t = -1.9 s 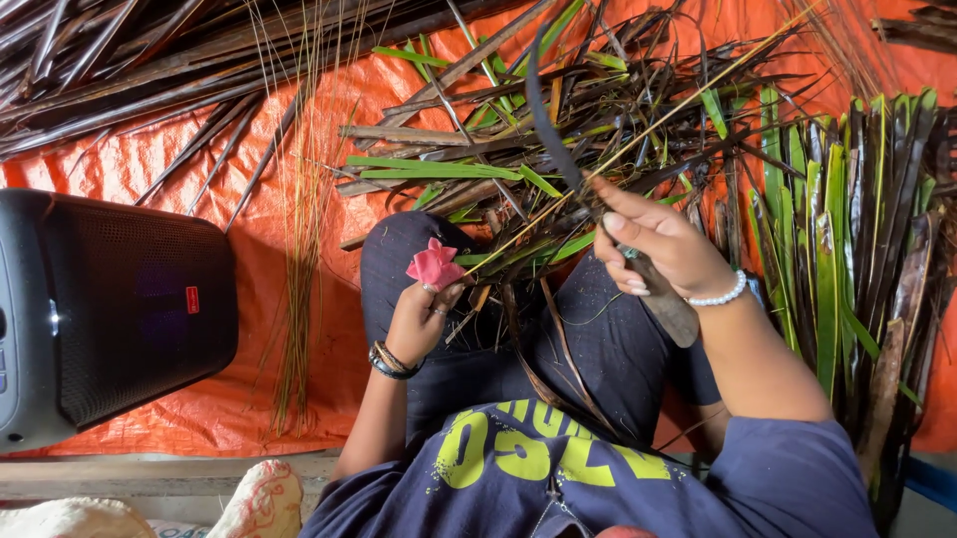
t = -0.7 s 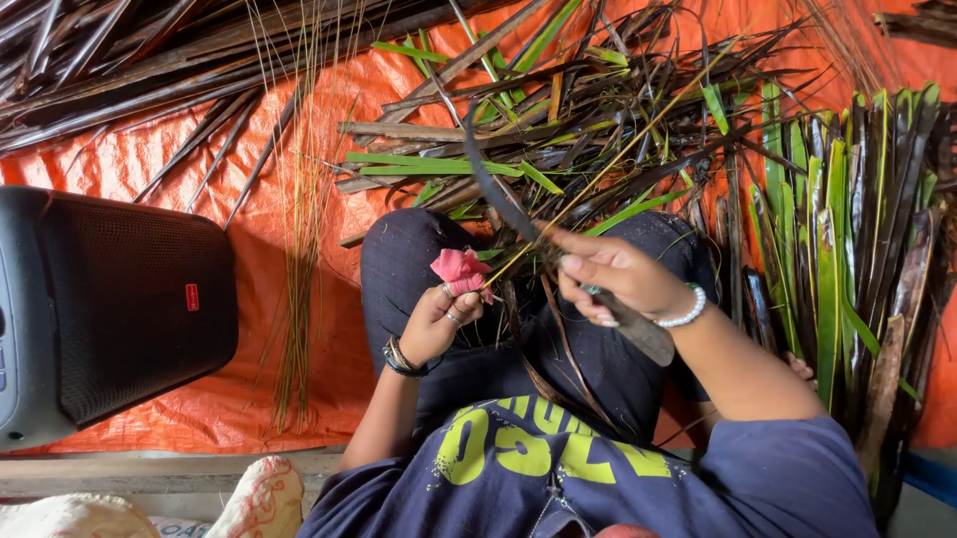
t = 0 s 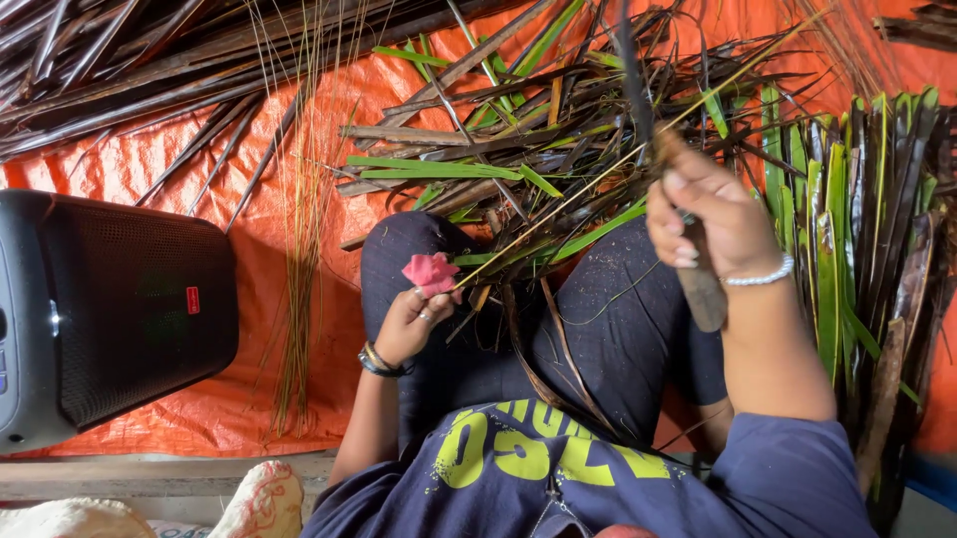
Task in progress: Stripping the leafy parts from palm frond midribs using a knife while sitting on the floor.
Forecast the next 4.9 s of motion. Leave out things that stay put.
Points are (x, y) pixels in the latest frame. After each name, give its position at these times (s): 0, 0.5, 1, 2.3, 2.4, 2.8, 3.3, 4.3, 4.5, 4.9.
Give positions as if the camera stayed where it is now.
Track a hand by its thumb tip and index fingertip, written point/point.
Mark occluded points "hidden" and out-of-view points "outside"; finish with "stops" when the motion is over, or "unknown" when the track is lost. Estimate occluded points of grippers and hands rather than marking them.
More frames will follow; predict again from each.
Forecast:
curved knife with wooden handle: (658, 161) (889, 87) (732, 161) (604, 227) (622, 216) (634, 199) (619, 211) (646, 197) (655, 191) (605, 226)
thin palm leaflet midrib: (636, 149) (507, 189) (414, 171) (644, 159) (643, 159) (645, 154) (648, 156) (635, 182) (630, 183) (621, 205)
left hand: (448, 296)/(462, 302) (332, 287)/(341, 288) (377, 274)/(385, 255) (468, 289)/(476, 305) (461, 291)/(467, 308) (492, 292)/(493, 279) (500, 287)/(512, 285) (476, 296)/(486, 295) (466, 302)/(476, 304) (472, 305)/(483, 307)
right hand: (672, 178)/(651, 127) (903, 68)/(919, 1) (727, 179)/(726, 195) (621, 240)/(588, 196) (637, 227)/(605, 180) (651, 218)/(625, 165) (633, 232)/(609, 181) (658, 222)/(636, 169) (675, 218)/(649, 157) (631, 249)/(589, 204)

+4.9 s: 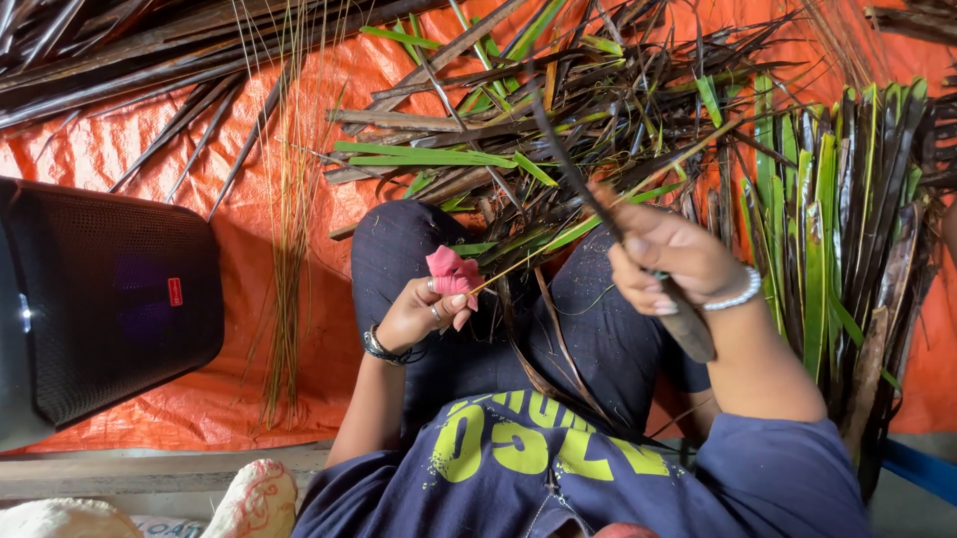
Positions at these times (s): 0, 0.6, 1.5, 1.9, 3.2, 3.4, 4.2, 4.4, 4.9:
curved knife with wooden handle: (606, 221) (537, 291) (590, 241) (519, 301) (610, 240) (574, 275) (663, 216) (672, 208) (643, 223)
thin palm leaflet midrib: (621, 199) (622, 179) (627, 158) (629, 171) (648, 174) (637, 161) (623, 206) (609, 212) (575, 229)
left hand: (467, 299)/(477, 301) (473, 297)/(483, 304) (475, 294)/(484, 303) (487, 291)/(498, 298) (518, 276)/(533, 274) (516, 280)/(532, 285) (434, 309)/(447, 323) (423, 306)/(438, 316) (549, 256)/(558, 238)
right hand: (632, 245)/(589, 198) (550, 293)/(512, 269) (603, 260)/(564, 212) (536, 304)/(500, 280) (634, 264)/(601, 214) (591, 284)/(558, 249) (674, 229)/(661, 177) (686, 221)/(680, 175) (651, 236)/(641, 192)

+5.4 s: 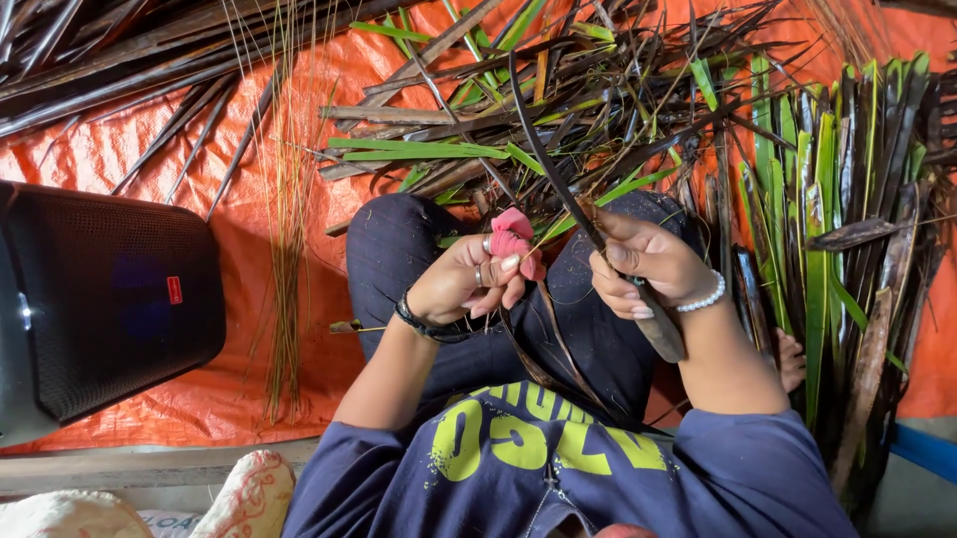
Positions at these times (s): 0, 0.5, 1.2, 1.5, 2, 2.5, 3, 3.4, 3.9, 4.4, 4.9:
curved knife with wooden handle: (594, 239) (570, 243) (536, 252) (539, 247) (549, 234) (552, 257) (540, 262) (605, 207) (639, 213) (537, 269) (539, 272)
thin palm leaflet midrib: (561, 229) (552, 233) (549, 225) (556, 230) (549, 227) (547, 230) (542, 243) (548, 230) (528, 229) (541, 253) (545, 261)
left hand: (516, 260)/(527, 265) (502, 264)/(514, 276) (504, 258)/(514, 263) (505, 262)/(515, 265) (498, 274)/(507, 285) (504, 276)/(514, 283) (503, 283)/(514, 282) (481, 290)/(491, 306) (467, 295)/(476, 310) (490, 301)/(502, 302) (516, 287)/(527, 286)
right hand: (607, 251)/(575, 210) (597, 253)/(570, 215) (556, 263)/(524, 229) (565, 256)/(536, 221) (577, 245)/(557, 211) (572, 271)/(539, 233) (559, 272)/(532, 243) (615, 218)/(592, 182) (643, 222)/(633, 187) (553, 279)/(525, 247) (560, 286)/(539, 254)

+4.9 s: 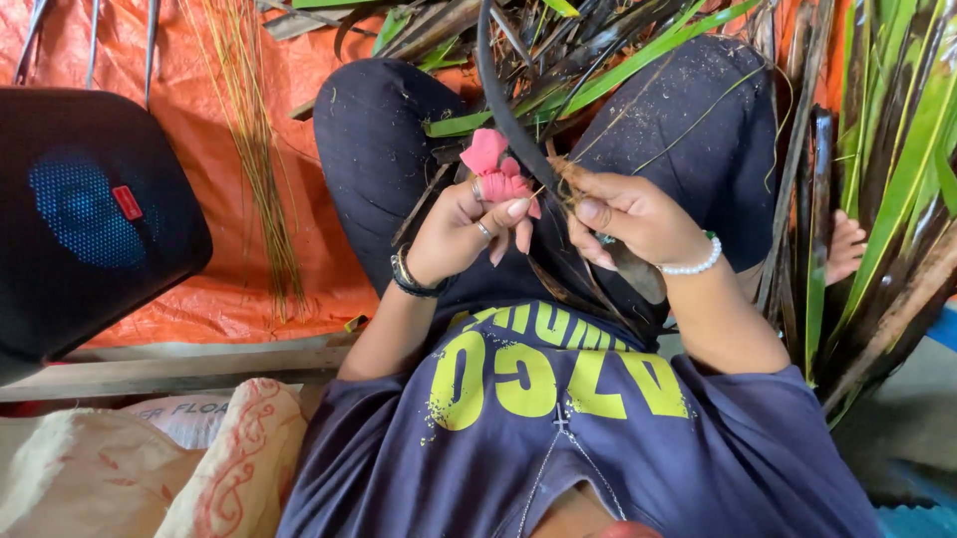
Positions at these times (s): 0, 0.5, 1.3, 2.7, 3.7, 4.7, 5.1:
curved knife with wooden handle: (555, 185) (685, 96) (534, 195) (547, 187) (547, 188) (638, 113) (864, 26)
thin palm leaflet midrib: (562, 169) (583, 133) (541, 143) (543, 168) (543, 172) (573, 144) (481, 102)
left hand: (524, 204)/(539, 201) (489, 213)/(501, 229) (486, 199)/(496, 195) (491, 220)/(501, 233) (502, 216)/(509, 222) (488, 226)/(494, 251) (420, 218)/(426, 201)
right hand: (582, 204)/(554, 162) (694, 95)/(684, 65) (560, 205)/(532, 153) (574, 207)/(551, 167) (570, 203)/(541, 165) (649, 128)/(631, 66) outside

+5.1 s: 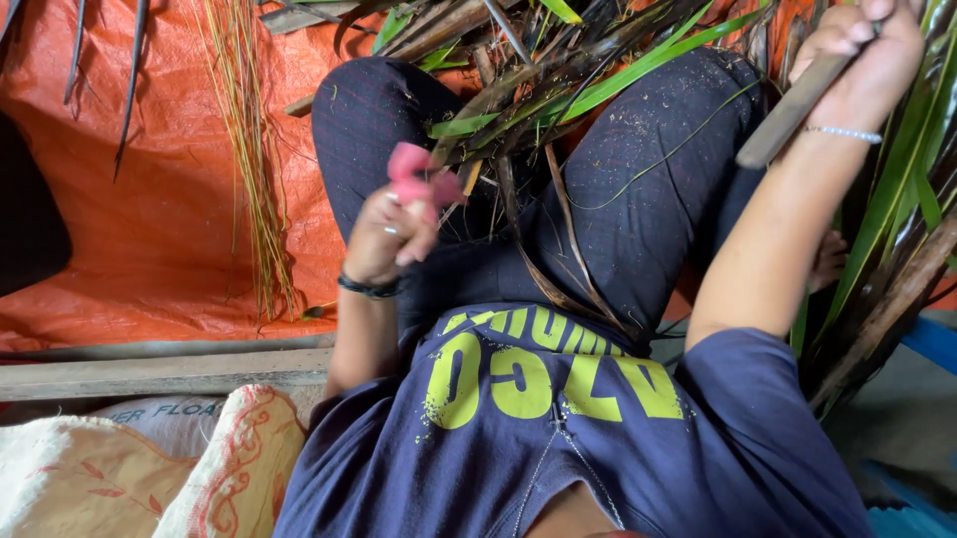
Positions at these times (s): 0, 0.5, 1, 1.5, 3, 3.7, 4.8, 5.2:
curved knife with wooden handle: (852, 45) (797, 57) (592, 131) (517, 180) (551, 121) (546, 124) (549, 120) (526, 148)
thin palm leaflet midrib: (486, 105) (314, 199) (403, 173) (365, 189) (517, 118) (510, 140) (502, 147) (498, 138)
left hand: (422, 219)/(429, 202) (109, 323)/(32, 318) (143, 284)/(159, 314) (145, 197)/(146, 208) (510, 137)/(516, 148) (509, 144)/(518, 149) (497, 164)/(496, 169) (486, 168)/(488, 157)
right hand: outside/(879, 13) (836, 25)/outside (598, 139)/(579, 61) (521, 165)/(490, 162) (556, 126)/(542, 80) (558, 131)/(553, 82) (558, 125)/(546, 85) (541, 158)/(524, 112)

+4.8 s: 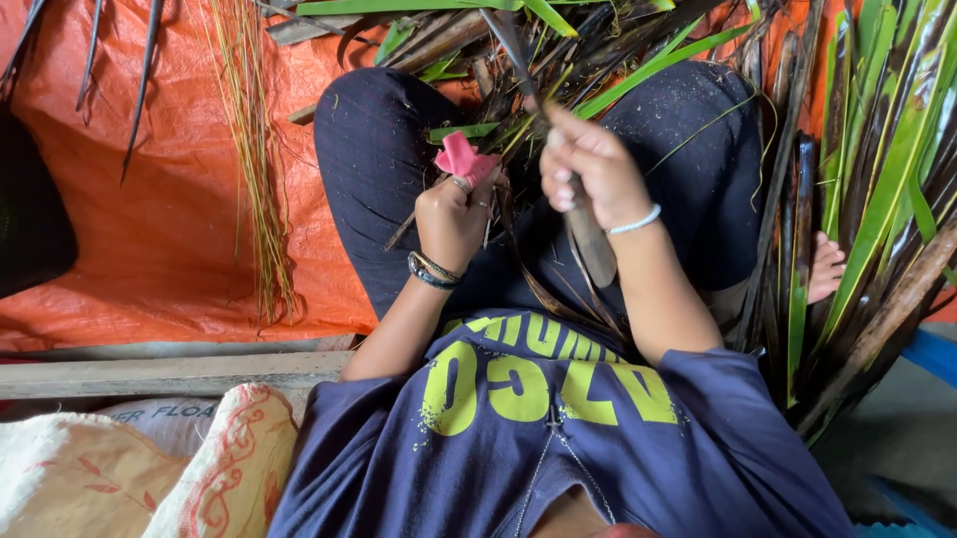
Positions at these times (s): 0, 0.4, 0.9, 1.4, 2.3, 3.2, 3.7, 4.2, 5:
curved knife with wooden handle: (547, 131) (525, 159) (510, 169) (610, 112) (559, 183) (542, 207) (706, 89) (686, 82) (635, 93)
thin palm leaflet midrib: (501, 157) (498, 149) (495, 159) (507, 170) (494, 174) (505, 195) (371, 96) hidden hidden
left hand: (496, 174)/(495, 179) (485, 178)/(487, 167) (490, 176)/(489, 172) (475, 195)/(474, 218) (486, 194)/(490, 188) (499, 202)/(508, 207) (349, 134)/(343, 151) (62, 143)/(74, 136) (233, 128)/(175, 111)
right hand: (557, 136)/(545, 97) (539, 169)/(523, 124) (521, 175)/(501, 131) (612, 112)/(616, 56) (574, 192)/(549, 140) (561, 204)/(529, 173) (722, 60)/(730, 10) (698, 58)/(699, 8) (634, 73)/(661, 22)

